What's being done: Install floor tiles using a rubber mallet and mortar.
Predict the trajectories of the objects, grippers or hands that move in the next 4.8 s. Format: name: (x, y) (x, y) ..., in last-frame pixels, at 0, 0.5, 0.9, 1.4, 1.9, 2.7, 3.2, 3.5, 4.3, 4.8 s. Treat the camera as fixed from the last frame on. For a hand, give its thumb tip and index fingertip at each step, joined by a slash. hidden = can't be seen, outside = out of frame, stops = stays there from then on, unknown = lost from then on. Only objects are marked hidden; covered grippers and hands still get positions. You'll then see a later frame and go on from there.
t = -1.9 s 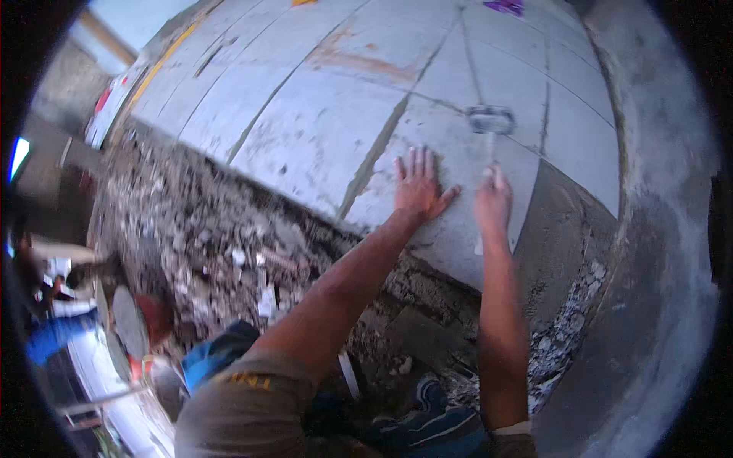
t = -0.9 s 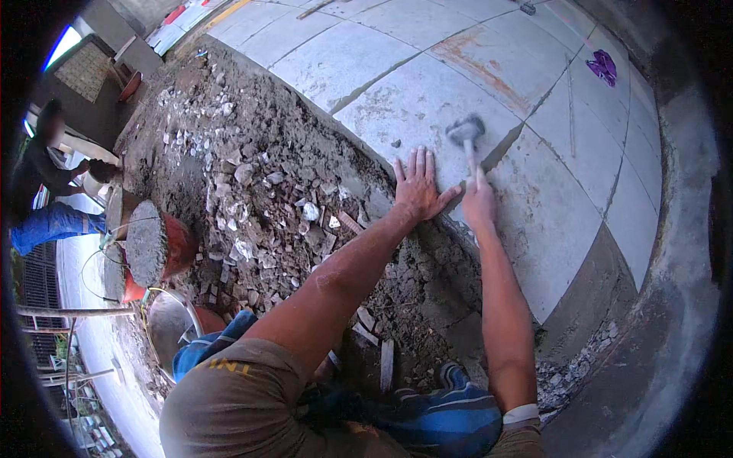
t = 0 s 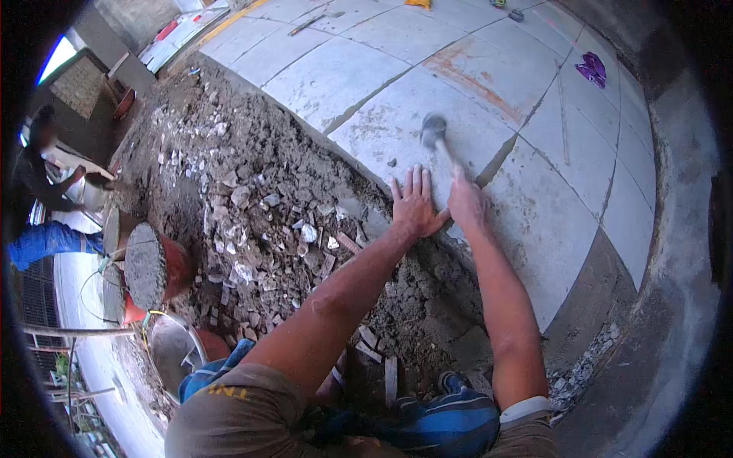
rubber mallet with wooden handle: (446, 155) (428, 130) (410, 124) (406, 140) (454, 157) (466, 148) (461, 147) (493, 130) (495, 131) (533, 223)
left hand: (447, 210)/(420, 171) (414, 189)/(378, 144) (416, 190)/(379, 146) (414, 191)/(379, 148) (416, 188)/(378, 143) (411, 188)/(374, 142) (421, 196)/(421, 147) (422, 198)/(422, 148) (418, 196)/(415, 148) (426, 201)/(430, 150)
right hand: (451, 183)/(457, 163) (435, 154)/(439, 134) (422, 157)/(425, 133) (418, 168)/(420, 142) (460, 190)/(465, 167) (468, 182)/(475, 159) (465, 168)/(469, 167) (486, 156)/(491, 145) (488, 156)/(499, 139) (528, 248)/(540, 230)

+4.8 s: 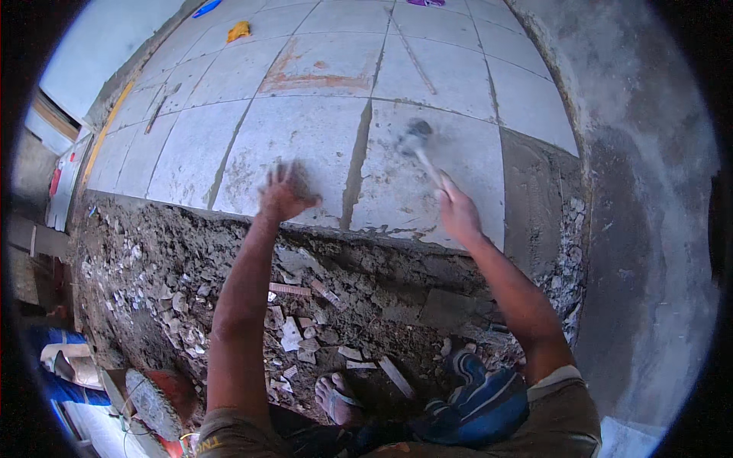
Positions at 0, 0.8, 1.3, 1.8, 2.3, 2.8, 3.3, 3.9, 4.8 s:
rubber mallet with wooden handle: (429, 167) (438, 142) (440, 144) (482, 185) (470, 195) (459, 204) (465, 203) (465, 181) (454, 159)
left hand: (323, 208)/(302, 161) (417, 207)/(382, 163) (417, 207)/(384, 164) (413, 208)/(378, 163) (415, 201)/(379, 161) (333, 188)/(297, 168) (414, 202)/(389, 160) (410, 194)/(379, 160) (403, 194)/(376, 160)
right hand: (438, 192)/(441, 169) (442, 166)/(445, 144) (442, 174)/(447, 152) (478, 217)/(487, 191) (476, 223)/(478, 202) (467, 228)/(468, 207) (465, 216)/(459, 210) (462, 195)/(460, 189) (448, 174)/(446, 174)

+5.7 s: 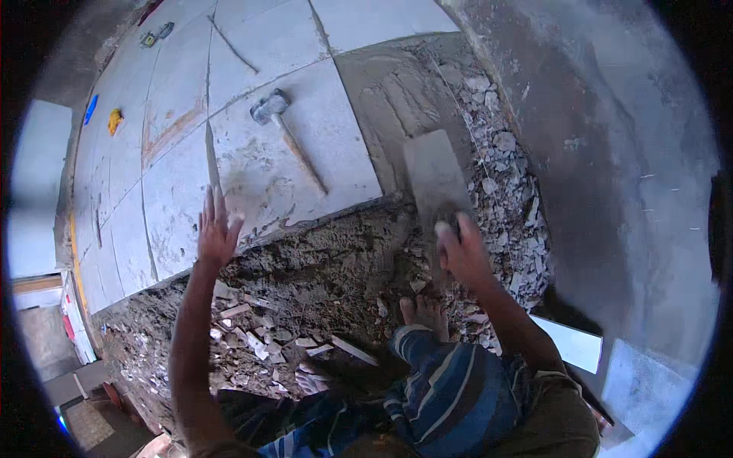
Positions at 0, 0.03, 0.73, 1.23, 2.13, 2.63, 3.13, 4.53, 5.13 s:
rectangular mortar trowel: (442, 206) (447, 200) (377, 107) (429, 200) (456, 107) (465, 124) (456, 119) (468, 112) (422, 167)
left hand: (246, 214)/(221, 185) (248, 222)/(223, 191) (242, 392)/(212, 340) (235, 409)/(203, 347) (230, 355)/(212, 313) (243, 362)/(222, 316) (246, 360)/(224, 313) (242, 337)/(226, 291) (249, 327)/(234, 281)
right hand: (435, 236)/(445, 234) (439, 222)/(447, 225) (362, 98)/(377, 110) (421, 216)/(440, 211) (446, 99)/(456, 114) (452, 132)/(467, 136) (452, 118)/(466, 122) (462, 101)/(473, 103) (414, 178)/(423, 164)

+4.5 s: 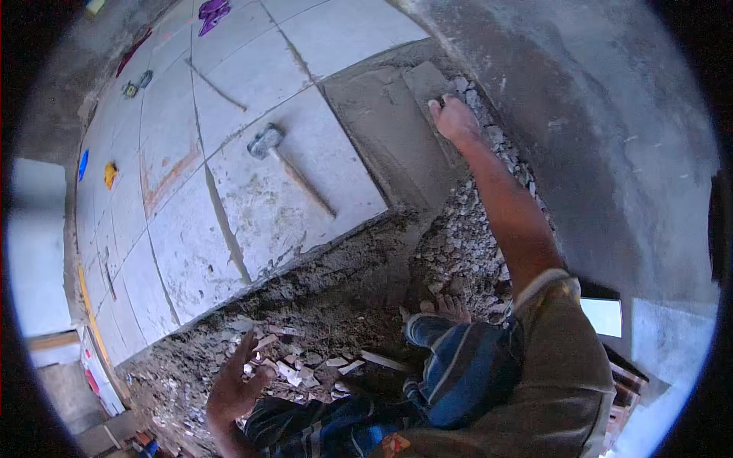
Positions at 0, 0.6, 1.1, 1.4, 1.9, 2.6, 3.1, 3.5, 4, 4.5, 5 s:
rectangular mortar trowel: (441, 112) (410, 176) (391, 155) (411, 151) (388, 167) (384, 138) (353, 112) (364, 130) (341, 115) (403, 225) (359, 115)
left hand: (271, 373)/(246, 333) (277, 362)/(252, 322) (275, 383)/(245, 335) (267, 414)/(237, 362) (268, 408)/(238, 358) (271, 414)/(239, 363) (276, 401)/(249, 355) (280, 420)/(249, 370) (268, 435)/(237, 386) (274, 430)/(252, 382) (262, 407)/(241, 370)
right hand: (433, 102)/(443, 102) (403, 188)/(408, 172) (384, 160)/(386, 148) (403, 163)/(403, 154) (378, 188)/(377, 181) (378, 146)/(378, 141) (333, 126)/(339, 125) (351, 131)/(351, 131) (324, 121)/(336, 124) (397, 235)/(401, 235) (351, 115)/(354, 116)

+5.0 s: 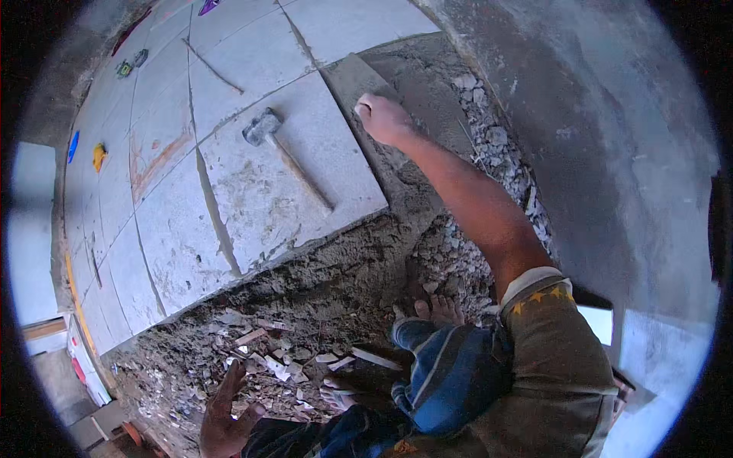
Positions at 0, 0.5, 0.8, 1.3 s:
rectangular mortar trowel: (371, 105) (436, 91) (403, 71) (369, 48)
left hand: (257, 405)/(236, 365) (280, 425)/(249, 383) (267, 433)/(247, 406) (268, 444)/(256, 425)
right hand: (363, 105)/(366, 106) (415, 78)/(420, 83) (392, 57)/(408, 51) (363, 36)/(375, 29)

